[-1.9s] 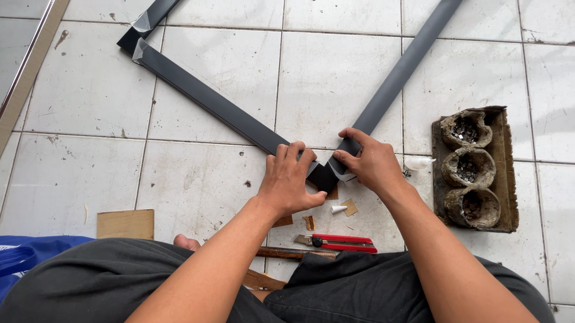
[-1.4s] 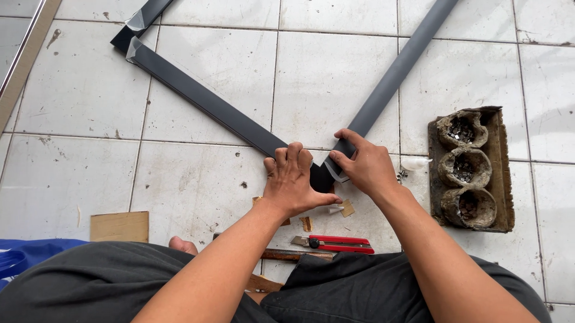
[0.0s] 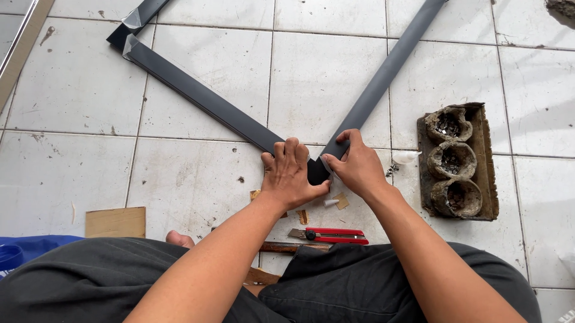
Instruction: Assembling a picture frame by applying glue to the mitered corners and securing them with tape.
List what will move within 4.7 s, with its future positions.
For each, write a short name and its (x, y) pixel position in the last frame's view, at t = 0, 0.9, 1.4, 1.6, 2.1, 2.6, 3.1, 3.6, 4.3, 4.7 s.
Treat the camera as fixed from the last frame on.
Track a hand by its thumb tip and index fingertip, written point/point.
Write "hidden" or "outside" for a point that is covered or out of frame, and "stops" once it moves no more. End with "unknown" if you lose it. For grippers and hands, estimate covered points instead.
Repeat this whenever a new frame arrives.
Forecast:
dark gray picture frame: (286, 38) (286, 36) (288, 37) (288, 37) (288, 36) (289, 38) (289, 37) (289, 36) (278, 19) (276, 22)
right hand: (328, 157)/(341, 142) (322, 163)/(340, 148) (323, 165)/(340, 148) (319, 160)/(338, 146) (322, 151)/(338, 150) (324, 176)/(338, 149) (316, 174)/(337, 149) (328, 145)/(339, 149) (445, 170)/(447, 152) (408, 158)/(411, 153)

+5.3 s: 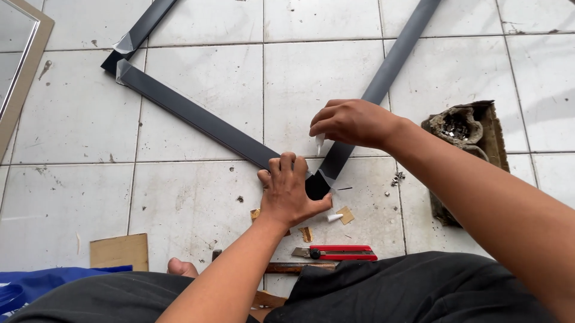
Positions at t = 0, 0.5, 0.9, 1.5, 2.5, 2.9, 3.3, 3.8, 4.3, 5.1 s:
small white glue bottle: (321, 137) (314, 157) (313, 162) (313, 162) (362, 121) (408, 166) (397, 167) stops
left hand: (329, 197)/(303, 175) (331, 196)/(306, 173) (330, 195)/(306, 173) (330, 195)/(306, 173) (332, 195)/(309, 171) (334, 194)/(311, 169) (338, 193)/(314, 169) (338, 193)/(314, 169) (328, 211)/(314, 166) (304, 189)/(307, 165)
right hand: (324, 135)/(312, 133) (321, 145)/(315, 148) (319, 143)/(314, 152) (317, 143)/(318, 155) (353, 129)/(350, 116) (401, 182)/(401, 165) (395, 181)/(391, 166) (374, 182)/(381, 200) (335, 180)/(349, 173) (335, 179)/(340, 188)

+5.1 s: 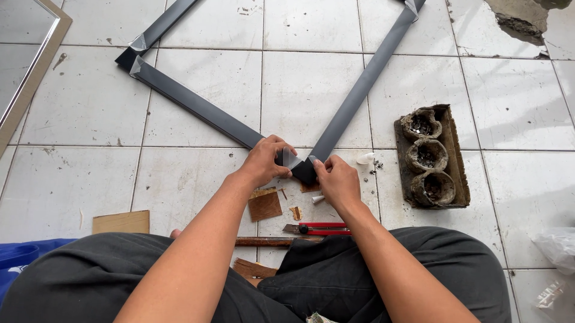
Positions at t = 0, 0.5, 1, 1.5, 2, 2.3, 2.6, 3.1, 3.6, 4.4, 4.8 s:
left hand: (290, 177)/(293, 155) (288, 180)/(289, 156) (257, 213)/(268, 183) (213, 254)/(208, 191) (220, 251)/(232, 206) (229, 238)/(234, 196) (247, 241)/(242, 216) (284, 224)/(289, 193) (279, 195)/(278, 166) (283, 216)/(287, 183) (278, 185)/(287, 157)
right hand: (317, 164)/(322, 174) (311, 170)/(323, 180) (337, 199)/(343, 197) (396, 223)/(409, 233) (402, 236)/(412, 244) (377, 234)/(387, 238) (375, 237)/(387, 242) (332, 201)/(337, 197) (332, 195)/(334, 182) (318, 195)/(323, 203) (326, 183)/(324, 208)

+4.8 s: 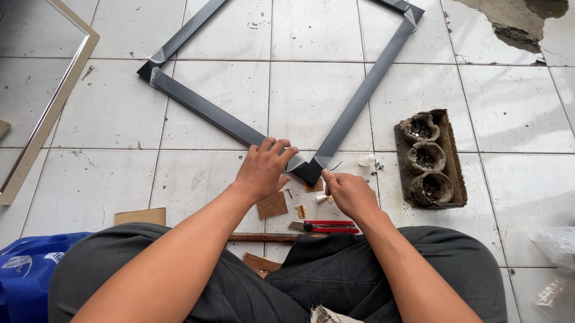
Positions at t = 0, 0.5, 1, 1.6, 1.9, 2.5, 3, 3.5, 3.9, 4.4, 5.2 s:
dark gray picture frame: (281, 52) (276, 53) (277, 56) (275, 54) (276, 55) (277, 52) (279, 49) (278, 49) (282, 49) (288, 44) (296, 30)
left hand: (285, 177)/(293, 150) (300, 184)/(305, 159) (296, 165)/(299, 159) (296, 182)/(298, 170) (297, 182)/(300, 163) (306, 189)/(305, 158) (296, 133)/(281, 151) (299, 182)/(299, 162) (329, 157)/(314, 138) (337, 140)/(336, 117) (277, 98)/(287, 75)
right hand: (329, 173)/(327, 197) (323, 175)/(326, 195) (322, 176)/(325, 195) (320, 176)/(323, 194) (319, 177)/(322, 195) (321, 177)/(325, 194) (325, 183)/(328, 197) (325, 188)/(332, 201) stops

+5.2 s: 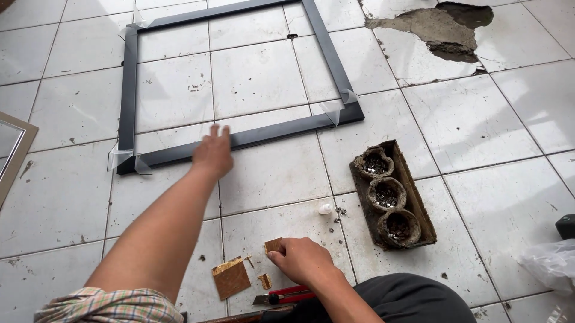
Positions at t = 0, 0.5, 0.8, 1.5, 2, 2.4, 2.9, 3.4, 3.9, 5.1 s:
dark gray picture frame: (229, 76) (233, 79) (236, 72) (230, 73) (217, 86) (179, 103) (154, 110) (158, 134) (156, 147) (140, 157)
left hand: (217, 155)/(224, 128) (303, 143)/(294, 123) (278, 137)/(270, 138) (298, 147)/(298, 127) (235, 173)/(247, 154) (150, 204)/(160, 189) (244, 210)/(274, 174) (243, 243)/(270, 210) (242, 253)/(261, 209) (236, 292)/(243, 281)
right hand: (273, 254)/(283, 262) (275, 251)/(285, 258) (273, 252)/(285, 260) (272, 254)/(283, 261) (271, 255)/(284, 260) (271, 260)/(285, 264) (280, 258)/(273, 232) (280, 251)/(276, 235) (279, 260)/(278, 252) (255, 264)/(258, 261)

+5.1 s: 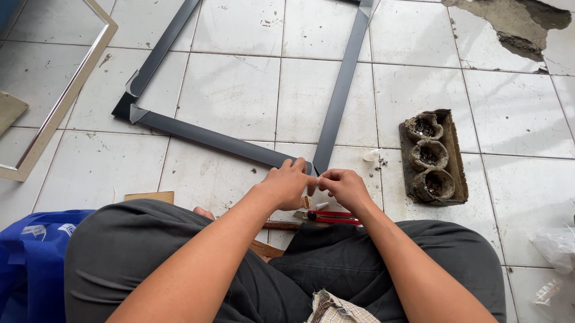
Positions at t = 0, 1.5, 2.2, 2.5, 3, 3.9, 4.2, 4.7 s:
left hand: (300, 199)/(306, 194) (298, 192)/(290, 159) (295, 200)/(292, 170) (296, 200)/(291, 170) (296, 201)/(292, 171) (297, 201)/(293, 171) (296, 178)/(285, 155) (283, 175)/(283, 147)
right hand: (319, 182)/(319, 184) (325, 189)/(330, 186) (329, 189)/(331, 187) (328, 183)/(327, 185) (337, 175)/(336, 173) (335, 166)/(336, 168) (341, 165)/(347, 162) (331, 169)/(329, 184)

